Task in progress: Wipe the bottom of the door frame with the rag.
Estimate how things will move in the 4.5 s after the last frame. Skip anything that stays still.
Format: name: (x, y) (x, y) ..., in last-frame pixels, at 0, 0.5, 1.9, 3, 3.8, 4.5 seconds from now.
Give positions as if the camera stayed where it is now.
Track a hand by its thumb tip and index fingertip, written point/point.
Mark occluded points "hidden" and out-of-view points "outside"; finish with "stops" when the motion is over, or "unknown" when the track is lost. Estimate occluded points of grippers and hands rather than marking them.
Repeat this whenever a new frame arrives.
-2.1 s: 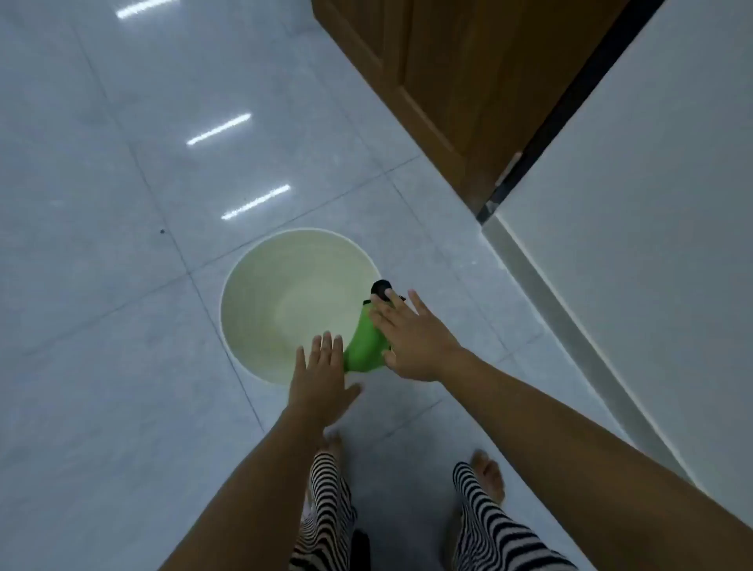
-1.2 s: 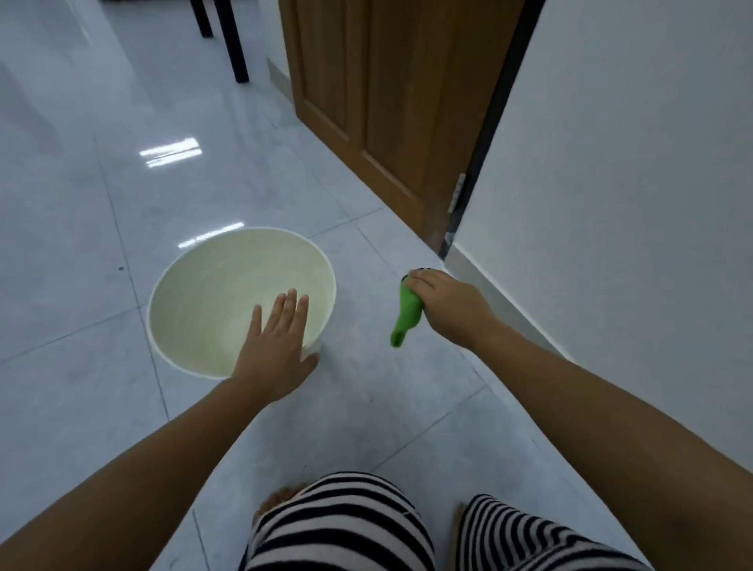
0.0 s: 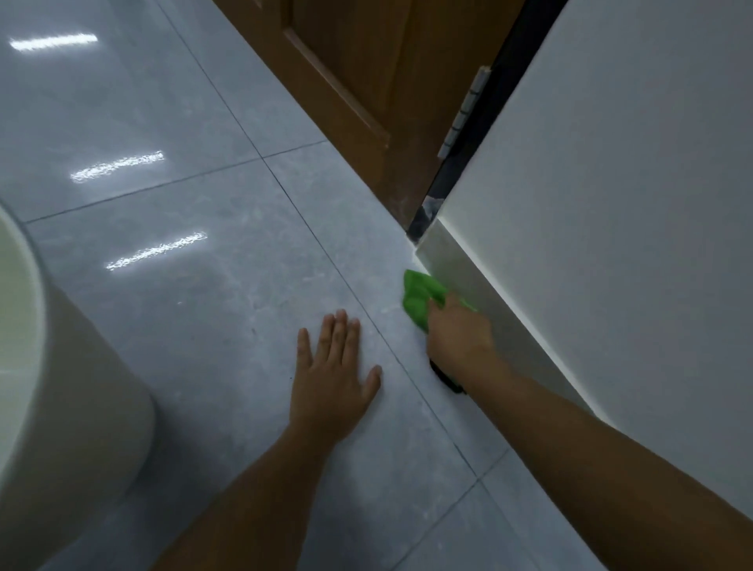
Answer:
green rag with black trim: (437, 320) (437, 346) (438, 314) (441, 279) (412, 266) (406, 262)
left hand: (377, 366)/(350, 323) (365, 363)/(342, 321) (391, 393)/(366, 353) (388, 390)/(362, 346) stops
right hand: (440, 323)/(436, 300) (441, 335)/(436, 313) (454, 347)/(438, 304) (453, 305)/(430, 268) (415, 279)/(397, 240) (408, 280)/(397, 242)

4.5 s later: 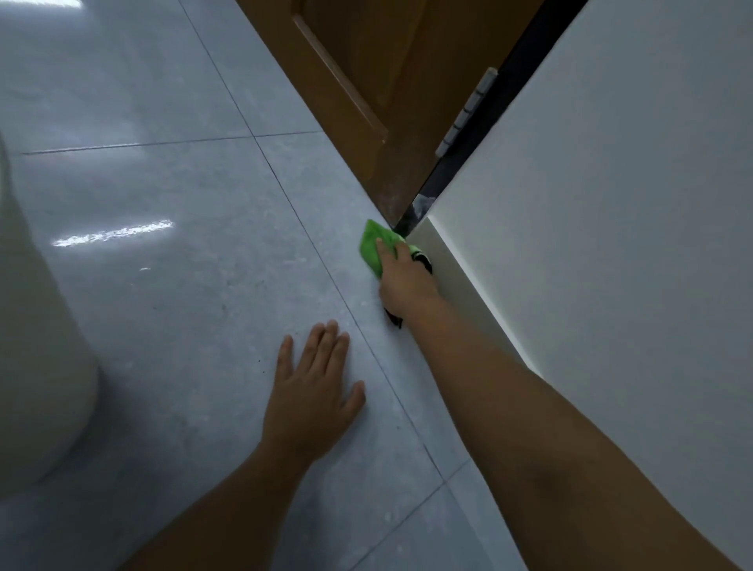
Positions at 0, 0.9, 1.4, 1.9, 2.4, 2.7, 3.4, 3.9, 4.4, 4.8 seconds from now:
green rag with black trim: (391, 259) (457, 377) (514, 422) outside (480, 408) outside (530, 485) (520, 458) (577, 556) (556, 522)
left hand: (357, 381)/(337, 336) (392, 448)/(373, 393) (389, 449)/(368, 396) (388, 446)/(374, 391) (427, 491)/(398, 427) (419, 494)/(391, 432) (415, 494)/(395, 431) (424, 510)/(404, 454) (427, 507)/(404, 448) (466, 569)/(435, 499)
right hand: (391, 278)/(383, 239) (458, 395)/(460, 350) (530, 458)/(513, 430) outside (470, 421)/(469, 378) outside (532, 517)/(515, 452) (510, 499)/(490, 439) outside/(550, 547) (561, 558)/(529, 497)

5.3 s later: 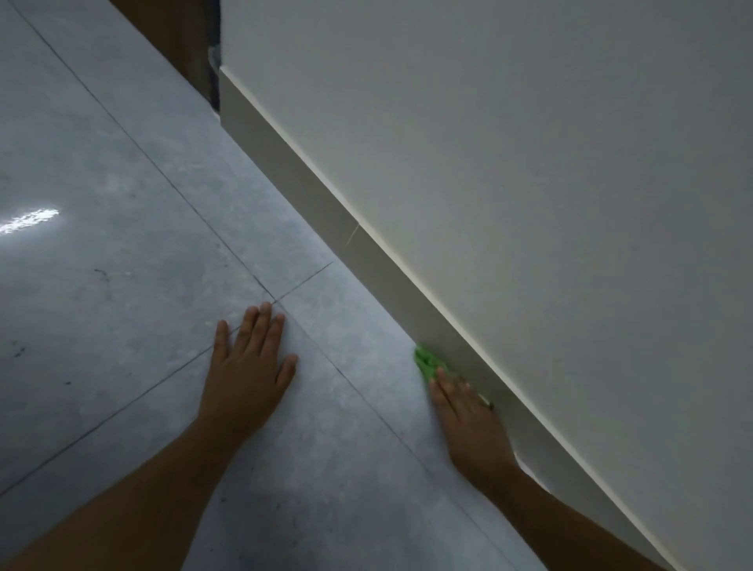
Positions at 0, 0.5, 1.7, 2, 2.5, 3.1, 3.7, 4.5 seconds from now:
green rag with black trim: (445, 376) (370, 295) (418, 345) (441, 365) (492, 445) (432, 373) (463, 402) (532, 438)
left hand: (290, 356)/(270, 319) (294, 355)/(273, 313) (289, 358)/(273, 324) (329, 375)/(315, 335) (351, 390)/(332, 344) (354, 387)/(336, 341) (351, 386)/(332, 344) (379, 406)/(363, 364)
right hand: (464, 417)/(440, 370) (352, 302)/(344, 268) (444, 364)/(438, 346) (460, 388)/(443, 365) (519, 505)/(493, 443) (441, 414)/(416, 368) (473, 449)/(462, 397) (526, 470)/(500, 433)

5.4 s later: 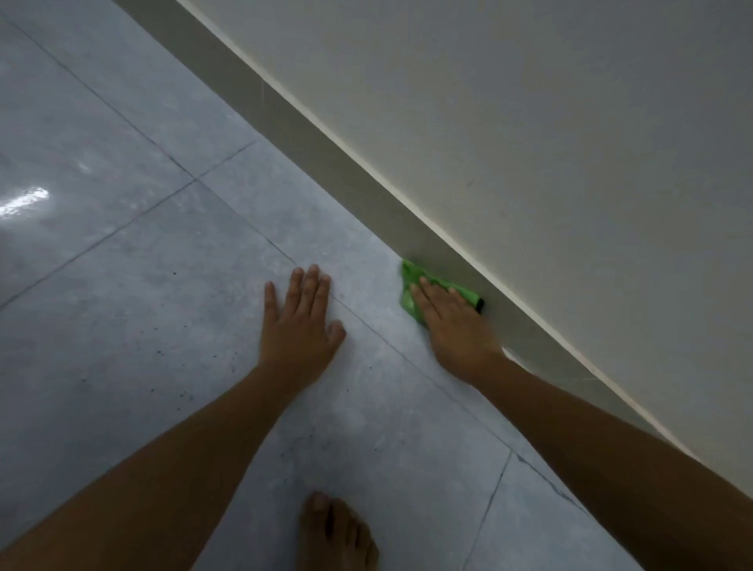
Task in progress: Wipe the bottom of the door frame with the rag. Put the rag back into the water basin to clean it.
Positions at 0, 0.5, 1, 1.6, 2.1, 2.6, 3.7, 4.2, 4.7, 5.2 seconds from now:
green rag with black trim: (435, 294) (497, 355) (546, 419) (442, 365) (534, 351) (533, 407) (352, 236) (354, 258) (189, 84) (292, 152)
left hand: (340, 320)/(321, 273) (340, 321)/(321, 280) (341, 324)/(321, 283) (343, 323)/(323, 283) (341, 321)/(321, 283) (290, 276)/(268, 242) (233, 182)/(213, 146) (165, 153)/(135, 117) (123, 124)/(93, 91) (111, 113)/(95, 87)
right hand: (440, 321)/(420, 284) (494, 383)/(478, 336) (544, 429)/(547, 401) (432, 389)/(411, 359) (542, 392)/(534, 383) (508, 419)/(519, 396) (343, 274)/(345, 237) (350, 308)/(353, 264) (188, 87)/(177, 63) (301, 160)/(297, 153)

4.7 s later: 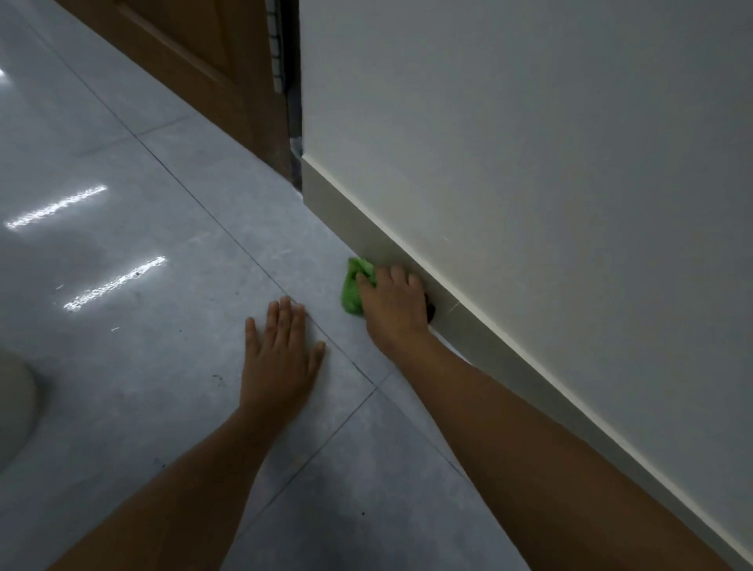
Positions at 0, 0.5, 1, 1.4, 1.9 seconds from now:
green rag with black trim: (375, 291) (472, 358) (289, 246) outside outside
left hand: (321, 342)/(293, 303) (320, 343)/(295, 299) outside unknown
right hand: (376, 297)/(364, 270) (490, 378)/(472, 354) (333, 256)/(287, 188) outside outside

